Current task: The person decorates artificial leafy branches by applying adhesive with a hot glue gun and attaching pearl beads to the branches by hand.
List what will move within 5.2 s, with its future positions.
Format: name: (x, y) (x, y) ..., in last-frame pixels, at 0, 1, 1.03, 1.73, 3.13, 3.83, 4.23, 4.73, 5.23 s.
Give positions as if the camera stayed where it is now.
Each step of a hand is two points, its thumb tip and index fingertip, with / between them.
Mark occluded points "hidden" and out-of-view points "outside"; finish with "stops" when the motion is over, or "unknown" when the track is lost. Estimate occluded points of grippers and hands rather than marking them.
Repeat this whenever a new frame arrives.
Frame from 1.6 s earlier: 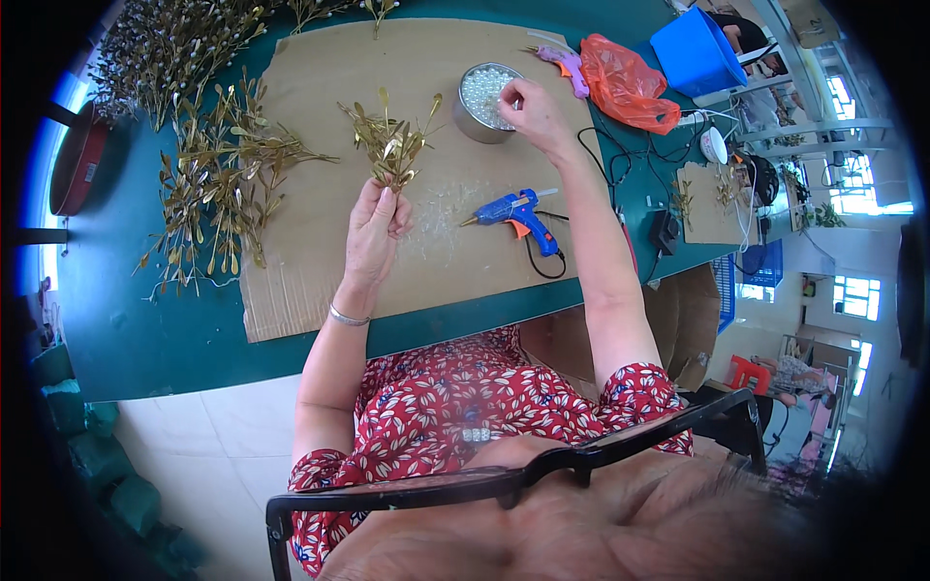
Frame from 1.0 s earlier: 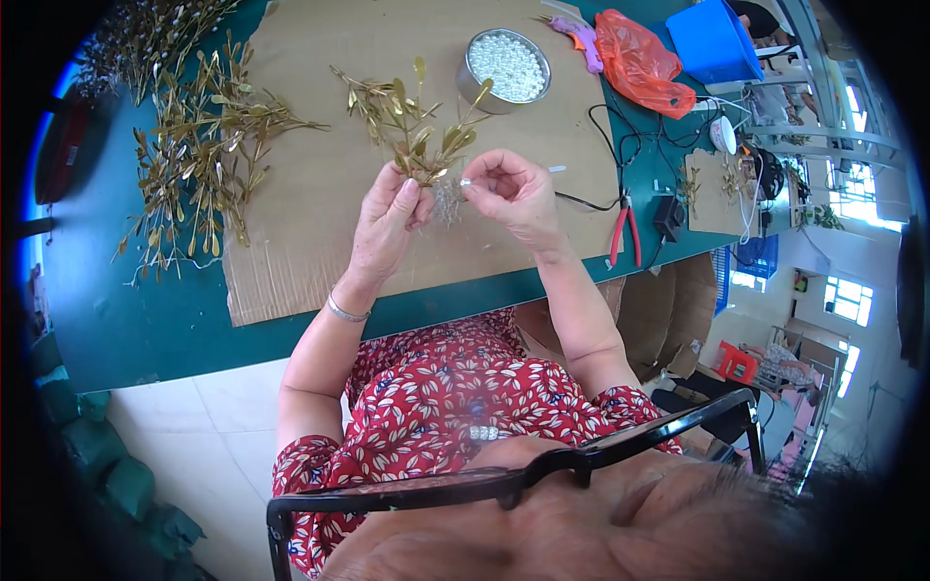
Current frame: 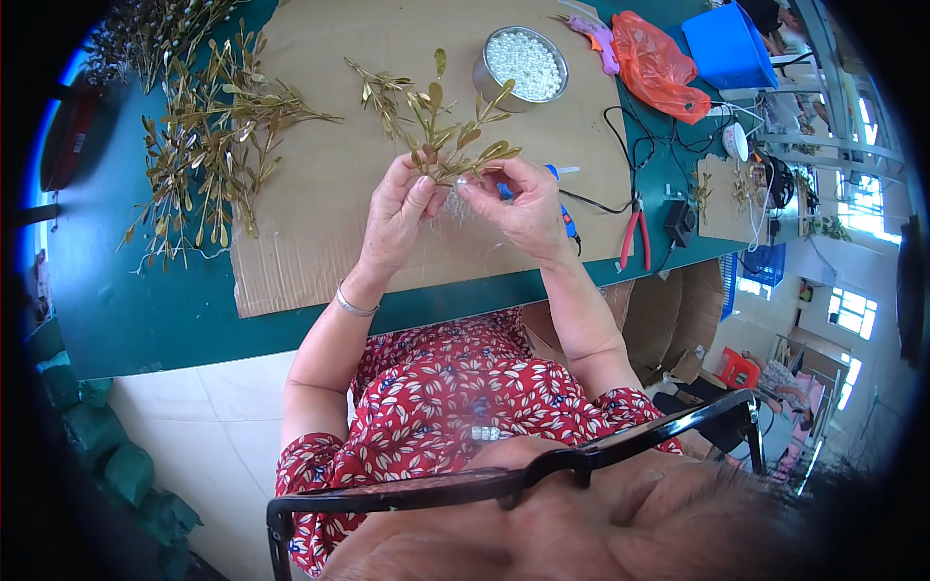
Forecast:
golden leafy branch: (446, 139) (441, 135) (440, 136) (441, 130) (462, 185) (475, 188) (483, 195) stops
blue hot glue gun: (533, 184) (533, 184) (533, 184) (604, 186) (562, 230) (566, 231) (570, 230) stops
white pearl bead: (461, 180) (454, 173) (452, 172) (442, 153) hidden hidden (452, 223) hidden hidden
left hand: (428, 176)/(442, 158) (426, 172)/(445, 157) (424, 171)/(444, 158) (424, 168)/(445, 160) (430, 187)/(453, 189) (439, 188)/(454, 195) (445, 193)/(452, 196) (451, 194)/(446, 209) (451, 193)/(445, 208)
right hand: (464, 191)/(470, 173) (470, 189)/(469, 162) (481, 190)/(483, 164) (584, 228)/(592, 200) (550, 273)/(545, 234) (555, 267)/(550, 249) (560, 263)/(555, 245) (562, 262)/(556, 240) (565, 262)/(558, 237)

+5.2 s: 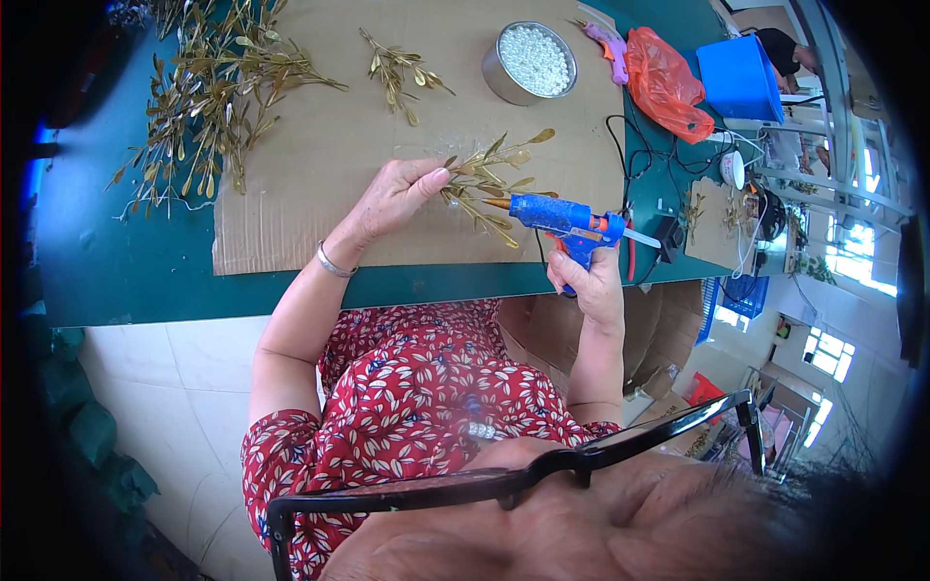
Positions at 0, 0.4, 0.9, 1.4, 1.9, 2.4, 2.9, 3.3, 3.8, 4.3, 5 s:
golden leafy branch: (484, 180) (485, 180) (484, 180) (481, 175) (445, 137) (395, 89) (437, 119) (437, 118) (455, 143) (471, 165) (476, 169)
blue hot glue gun: (570, 221) (567, 220) (569, 220) (575, 216) (640, 252) (547, 167) (525, 148) stops
white pearl bead: hidden hidden hidden hidden (439, 161) (378, 137) (416, 153) (415, 160) (431, 177) (446, 194) (450, 196)
white pearl bead: hidden hidden hidden hidden hidden hidden hidden (544, 60) (562, 135) (498, 172) (482, 182)
left hand: (448, 171)/(440, 188) (447, 171)/(433, 192) (445, 173)/(444, 183) (445, 168)/(442, 178) (414, 142)/(438, 156) (365, 124)/(389, 111) (403, 131)/(431, 130) (405, 133)/(434, 132) (418, 148)/(442, 147) (435, 163)/(452, 170) (441, 164)/(453, 171)
right hand: (554, 254)/(550, 230) (551, 255)/(549, 234) (553, 254)/(549, 234) (558, 253)/(559, 230) (618, 240)/(605, 205) (543, 183)/(555, 180) (532, 60)/(535, 49) (547, 69)/(546, 58) (558, 145)/(563, 127) (503, 183)/(515, 168) (488, 192)/(498, 177)

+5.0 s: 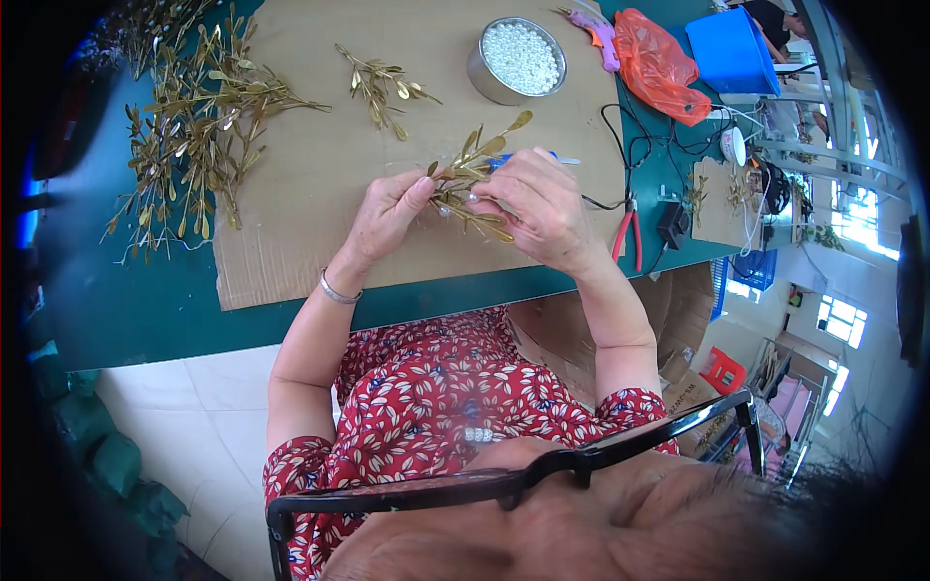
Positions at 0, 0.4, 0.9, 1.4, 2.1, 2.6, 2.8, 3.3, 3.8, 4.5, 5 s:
golden leafy branch: (466, 180) (467, 180) (468, 182) (468, 181) (406, 113) (407, 113) (420, 124) (429, 125) stops
blue hot glue gun: (511, 163) (511, 163) (511, 163) (511, 163) (530, 171) (588, 193) (587, 197) (583, 200) (577, 203) (576, 203) (584, 204)
white pearl bead: (443, 211) (445, 212) (445, 210) (445, 209) (395, 149) (413, 162) (427, 171) (432, 171) (436, 172) (435, 173) hidden
white pearl bead: (472, 198) (472, 201) (470, 201) (467, 202) (388, 117) (403, 136) (426, 146) (437, 150) stops
left hand: (430, 180)/(444, 184) (432, 179)/(440, 190) (432, 178)/(439, 192) (433, 179)/(446, 183) (380, 141)/(420, 145) (390, 152)/(417, 143) (404, 160)/(426, 146) (411, 161)/(431, 144) stops
right hand: (479, 206)/(488, 191) (477, 204)/(483, 192) (476, 207)/(483, 193) (475, 209)/(478, 194) (537, 201)/(555, 190) (567, 242)/(561, 203) (563, 246)/(547, 219) (563, 245)/(550, 222) (560, 239)/(547, 221) (559, 238)/(548, 217) (567, 239)/(556, 221)

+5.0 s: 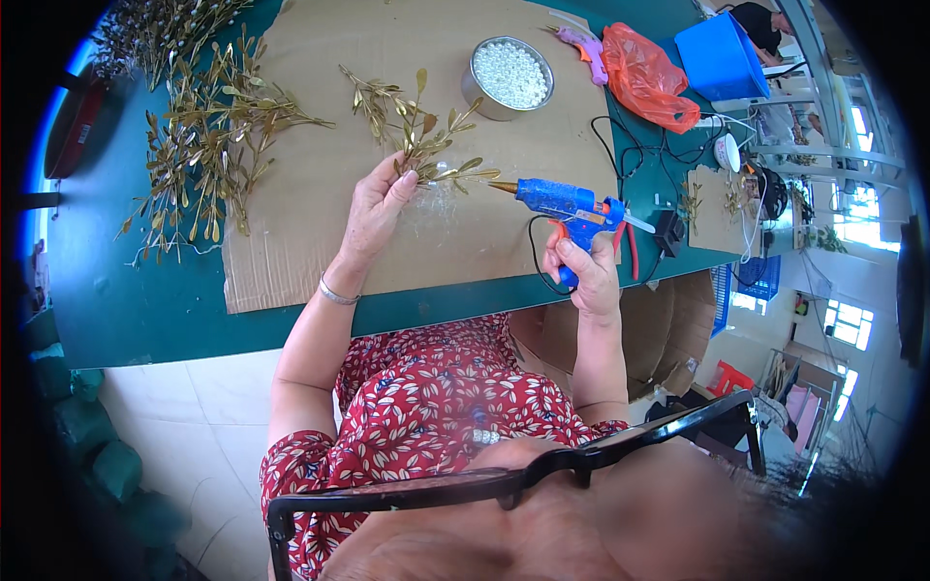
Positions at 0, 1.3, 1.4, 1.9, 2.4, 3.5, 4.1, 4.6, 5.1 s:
golden leafy branch: (430, 144) (434, 147) (433, 146) (433, 146) (434, 148) (397, 125) (404, 126) (412, 123) (419, 132)
blue hot glue gun: (573, 205) (565, 205) (569, 204) (567, 203) (564, 206) (540, 179) (519, 178) stops
white pearl bead: hidden hidden hidden hidden hidden (407, 164) (412, 170) (419, 170) (425, 178)
white pearl bead: (442, 166) (446, 169) (444, 167) (446, 168) (446, 170) (404, 142) (412, 149) (423, 149) (427, 157)
white pearl bead: hidden hidden hidden hidden hidden hidden hidden (523, 62) (522, 154)
left hand: (413, 171)/(424, 157) (418, 173)/(427, 161) (416, 172)/(426, 160) (416, 171)/(426, 159) (417, 173)/(425, 162) (389, 160)/(406, 145) (393, 165)/(409, 149) (399, 163)/(414, 147) (405, 170)/(420, 155)
right hand: (560, 242)/(549, 226) (555, 242)/(544, 228) (558, 241)/(547, 227) (556, 241)/(544, 225) (553, 241)/(543, 224) (545, 200)/(544, 193) (537, 94)/(540, 87) (515, 73)/(519, 69) (535, 156)/(521, 145)

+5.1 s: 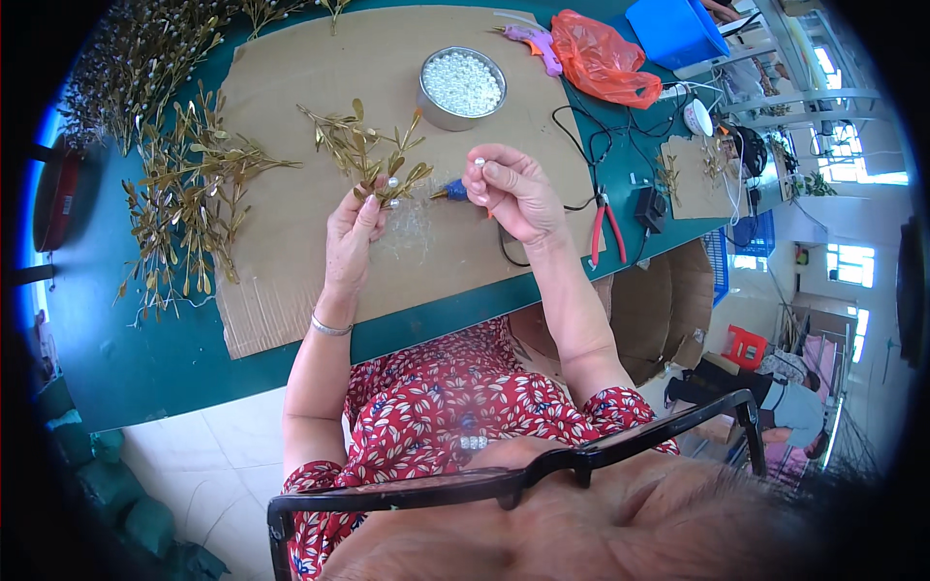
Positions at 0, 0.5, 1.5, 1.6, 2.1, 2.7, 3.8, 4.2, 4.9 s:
blue hot glue gun: (459, 190) (459, 190) (459, 190) (459, 190) (459, 190) (485, 189) (532, 204) (492, 219) (489, 214)
white pearl bead: (480, 163) (453, 194) (447, 202) (447, 203) (444, 202) (419, 178) (404, 142) hidden hidden
left hand: (373, 197)/(386, 180) (381, 202)/(391, 181) (379, 202)/(381, 178) (379, 203)/(380, 179) (382, 201)/(383, 179) (371, 196)/(383, 179) (364, 191)/(368, 161) (374, 197)/(387, 178) (384, 202)/(389, 180)
right hand: (493, 163)/(477, 154) (457, 205)/(456, 185) (454, 210)/(450, 192) (453, 209)/(449, 191) (448, 208)/(447, 190) (511, 210)/(519, 199) (515, 246)/(509, 224) (483, 256)/(479, 236) (484, 250)/(474, 232)

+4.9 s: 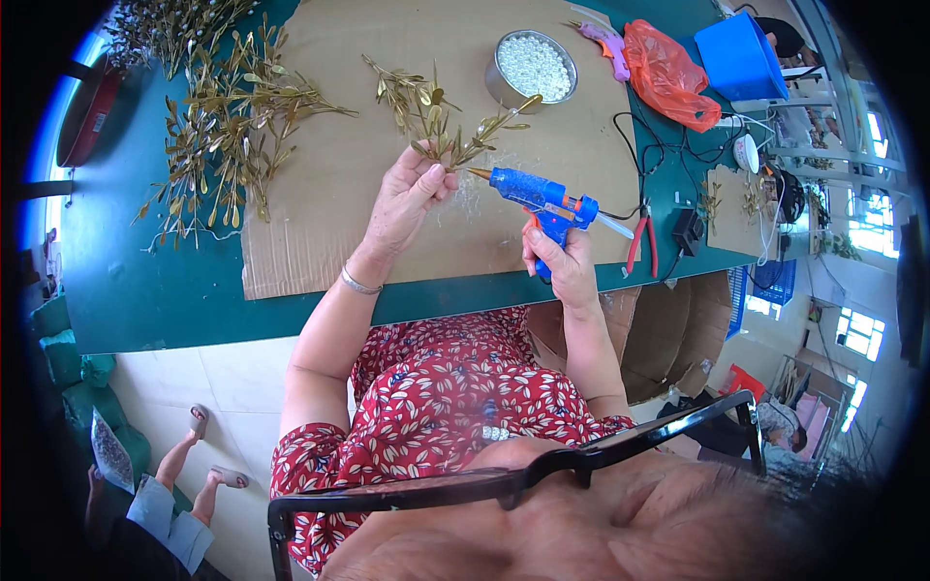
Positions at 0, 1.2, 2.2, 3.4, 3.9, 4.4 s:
golden leafy branch: (456, 137) (458, 137) (460, 136) (425, 109) (422, 117) (446, 126)
blue hot glue gun: (543, 199) (550, 195) (553, 195) (532, 170) stops
white pearl bead: hidden hidden hidden hidden (536, 108) (518, 174)
left hand: (439, 165)/(447, 146) (444, 169)/(447, 146) (443, 166)/(447, 145) (412, 151)/(417, 129) (416, 155)/(422, 131) (429, 164)/(436, 138)
right hand: (532, 233)/(524, 214) (540, 229)/(535, 229) (547, 227)/(533, 215) (530, 68)/(532, 58) (535, 114)/(537, 103) (524, 182)/(520, 168)

